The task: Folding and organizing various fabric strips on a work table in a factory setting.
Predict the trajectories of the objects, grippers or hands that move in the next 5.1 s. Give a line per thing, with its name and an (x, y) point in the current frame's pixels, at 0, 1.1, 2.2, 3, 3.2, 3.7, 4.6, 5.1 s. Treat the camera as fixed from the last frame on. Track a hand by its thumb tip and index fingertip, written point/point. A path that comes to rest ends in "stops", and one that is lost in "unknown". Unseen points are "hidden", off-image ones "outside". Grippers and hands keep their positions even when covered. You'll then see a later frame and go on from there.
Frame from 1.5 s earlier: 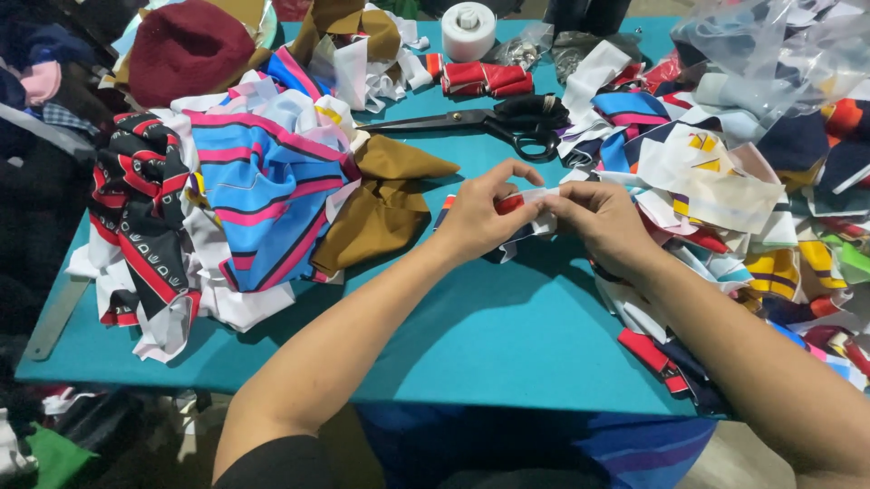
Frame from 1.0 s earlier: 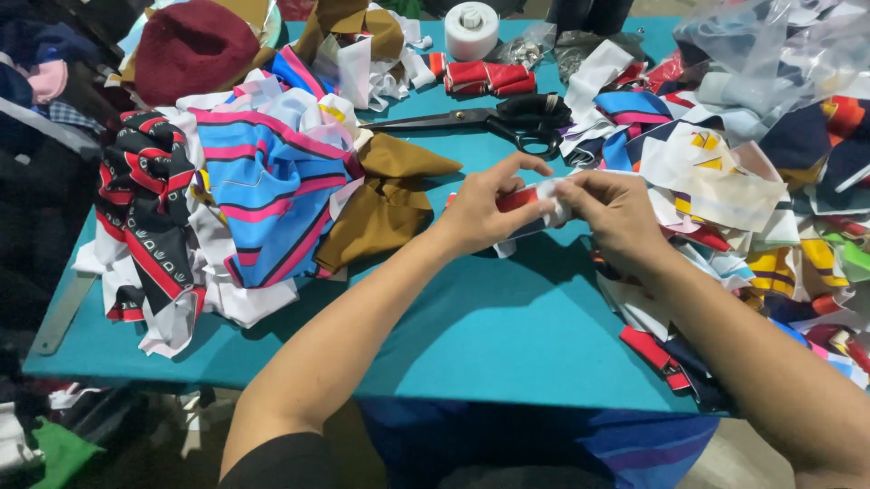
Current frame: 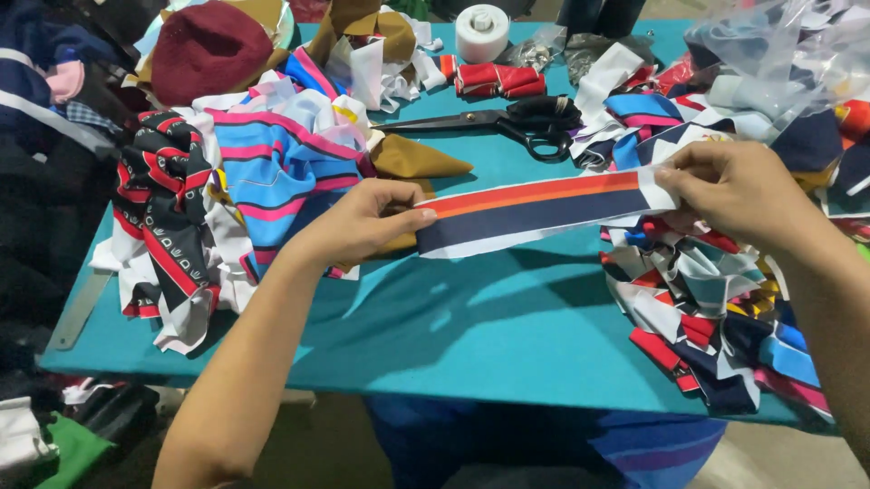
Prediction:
navy, red and orange striped fabric strip: (541, 209) (554, 235) (477, 257) (509, 246) (510, 245) (525, 243) stops
left hand: (434, 214)/(424, 232) (516, 238)/(505, 226) (487, 198)/(490, 201) (494, 207)/(492, 205) (495, 210)/(494, 210) (530, 215)/(529, 209) (533, 216)/(533, 212) (529, 212)/(537, 212)
right hand: (658, 175)/(659, 193) (648, 186)/(655, 194) (482, 241)/(480, 250) (568, 215)/(574, 214) (549, 219)/(553, 223) (543, 214)/(545, 215) (544, 212)/(540, 209) (543, 218)/(537, 207)

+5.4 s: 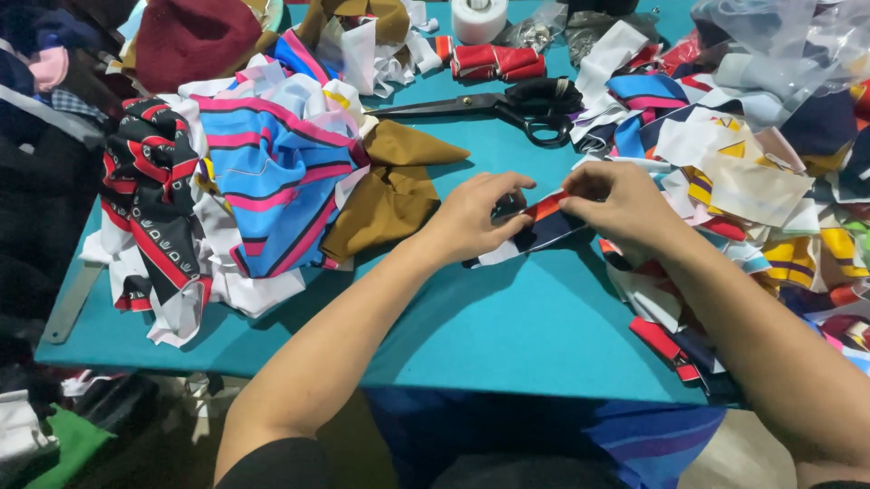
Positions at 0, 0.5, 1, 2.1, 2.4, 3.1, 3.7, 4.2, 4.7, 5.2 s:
navy, red and orange striped fabric strip: (541, 224) (549, 219) (527, 226) (522, 229) (520, 228) (512, 230) (515, 232) (541, 223) (547, 217) (555, 217)
left hand: (525, 218)/(535, 189) (495, 216)/(510, 211) (498, 215)/(511, 213) (502, 218)/(508, 208) (500, 224)/(509, 223) (499, 212)/(509, 211) (498, 210)/(508, 205) (495, 220)/(504, 210) (494, 220)/(515, 205) (516, 242)/(531, 228)
right hand: (561, 202)/(559, 190) (598, 191)/(595, 180) (538, 216)/(546, 205) (532, 214)/(530, 219) (528, 215)/(527, 219) (521, 229)/(521, 228) (522, 216)/(520, 220) (580, 202)/(587, 197) (582, 192)/(582, 180) (586, 193)/(583, 185)

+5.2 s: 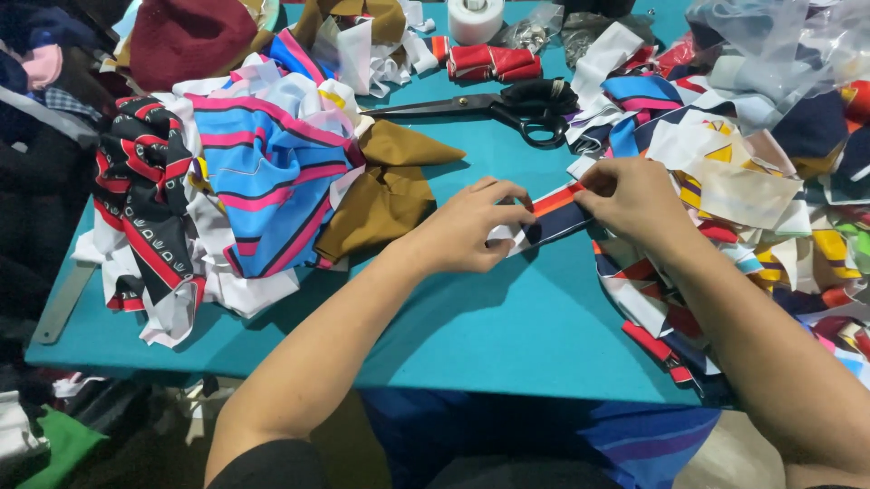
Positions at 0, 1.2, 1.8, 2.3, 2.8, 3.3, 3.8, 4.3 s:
navy, red and orange striped fabric strip: (551, 217) (509, 235) (515, 210) (526, 210) (529, 202) (527, 208) (527, 210) (519, 204)
left hand: (512, 242)/(526, 228) (488, 186)/(498, 182) (515, 216)/(524, 210) (508, 210)/(508, 215) (516, 202)/(514, 196) (523, 215)/(526, 197) (520, 208)/(522, 195) (515, 203)/(517, 192)
right hand: (581, 194)/(578, 185) (524, 212)/(525, 204) (530, 205)/(530, 195) (532, 217)/(527, 200) (537, 213)/(534, 199) (527, 216)/(525, 208) (533, 211)/(525, 199) (527, 208)/(521, 196)

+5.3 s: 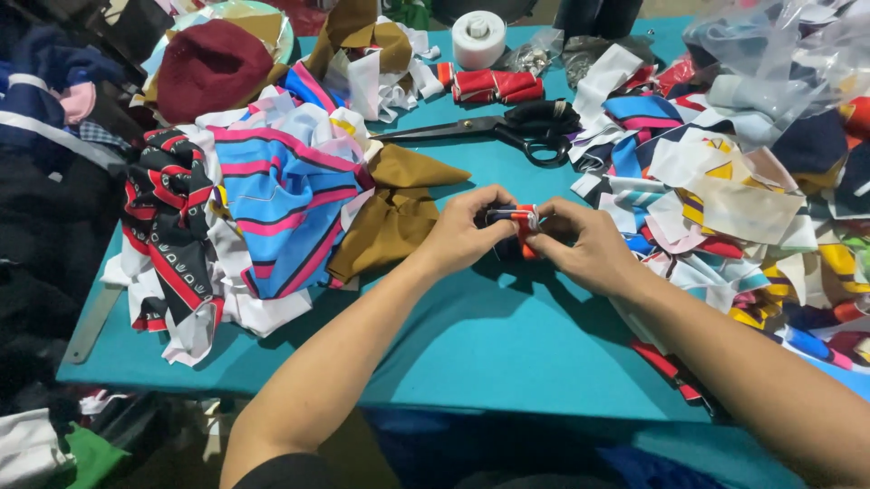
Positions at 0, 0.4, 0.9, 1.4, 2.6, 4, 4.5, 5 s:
left hand: (514, 223)/(518, 213) (518, 228)/(522, 212) (519, 232)/(522, 220) (520, 231)/(521, 220) (529, 228)/(528, 209) (505, 208)/(516, 214) (510, 223)/(517, 210) (511, 230)/(519, 211)
right hand: (528, 235)/(520, 224) (532, 231)/(524, 226) (534, 236)/(522, 230) (542, 228)/(523, 220) (543, 219)/(531, 212) (548, 222)/(519, 213) (535, 214)/(523, 206) (531, 223)/(526, 215)

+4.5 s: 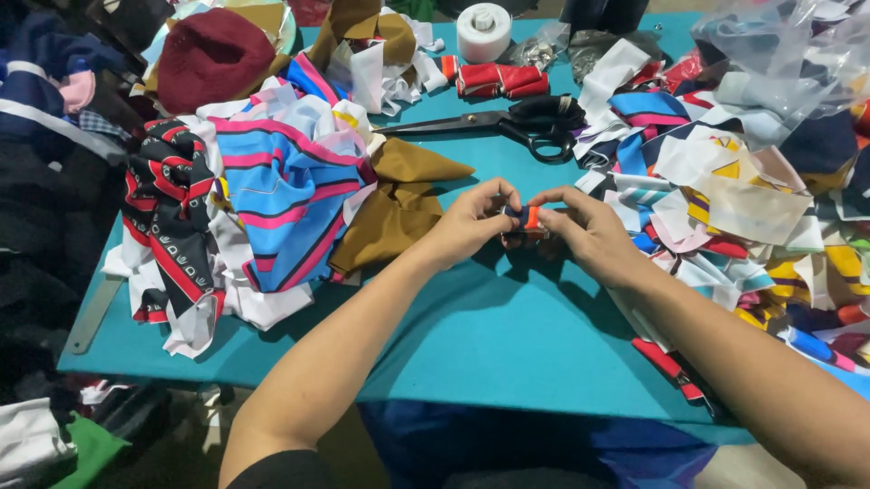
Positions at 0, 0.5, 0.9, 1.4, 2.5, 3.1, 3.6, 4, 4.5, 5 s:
navy, red and orange striped fabric strip: (525, 221) (529, 223) (531, 221) (531, 216) (853, 51) (759, 48) stops
cream and yellow fabric strip: (757, 212) (757, 212) (757, 212) (757, 212) (757, 212) (757, 212) (723, 216) (708, 211) (539, 219) (548, 226)
left hand: (515, 219)/(523, 206) (517, 226)/(524, 207) (520, 226)/(530, 206) (518, 220)/(526, 209) (636, 245)/(672, 216) (647, 255)/(671, 228) (656, 229)/(666, 201) (658, 225)/(667, 201) (463, 200)/(455, 204) (525, 220)/(540, 208)
right hand: (541, 210)/(528, 202) (537, 219)/(531, 212) (538, 218)/(532, 210) (540, 221)/(532, 209) (849, 79)/outside (725, 169)/(728, 154) (711, 242)/(730, 208) (713, 219)/(721, 206) (581, 243)/(574, 226) (551, 219)/(563, 234)

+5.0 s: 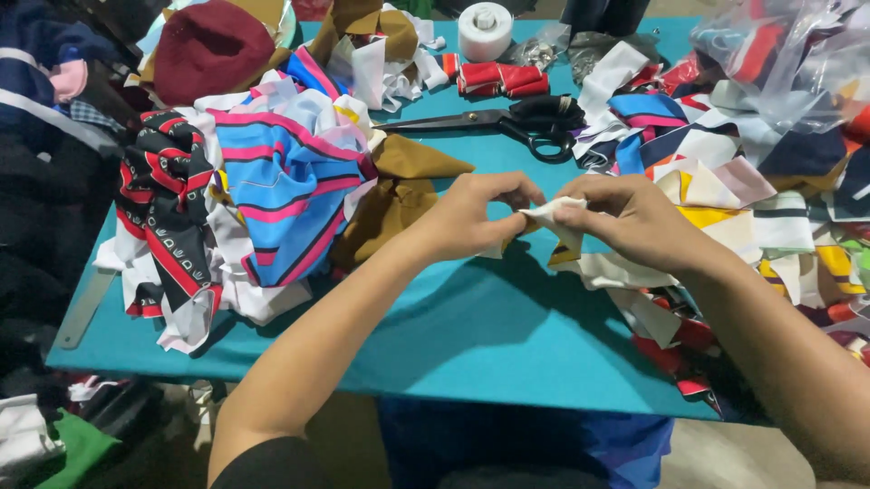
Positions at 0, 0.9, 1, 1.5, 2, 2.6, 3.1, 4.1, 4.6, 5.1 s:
cream and yellow fabric strip: (555, 220) (545, 206) (536, 205) (523, 217) (547, 223) (497, 208) (411, 196) (550, 238) (546, 233) (552, 229)
left hand: (527, 216)/(542, 204) (472, 114)/(509, 106) (451, 101)/(489, 99) (457, 166)/(434, 198) (507, 224)/(512, 182) (409, 143)/(388, 164) (236, 123)/(224, 150) (520, 224)/(561, 199) (526, 195)/(539, 170) (502, 209)/(509, 205)
right hand: (554, 216)/(565, 231) (558, 232)/(549, 214) (553, 241)/(544, 223) (544, 241)/(532, 238) (561, 213)/(550, 226) (582, 246)/(573, 250) (566, 258)/(575, 268) (570, 199)/(537, 219) (548, 213)/(543, 209) (567, 199)/(556, 208)

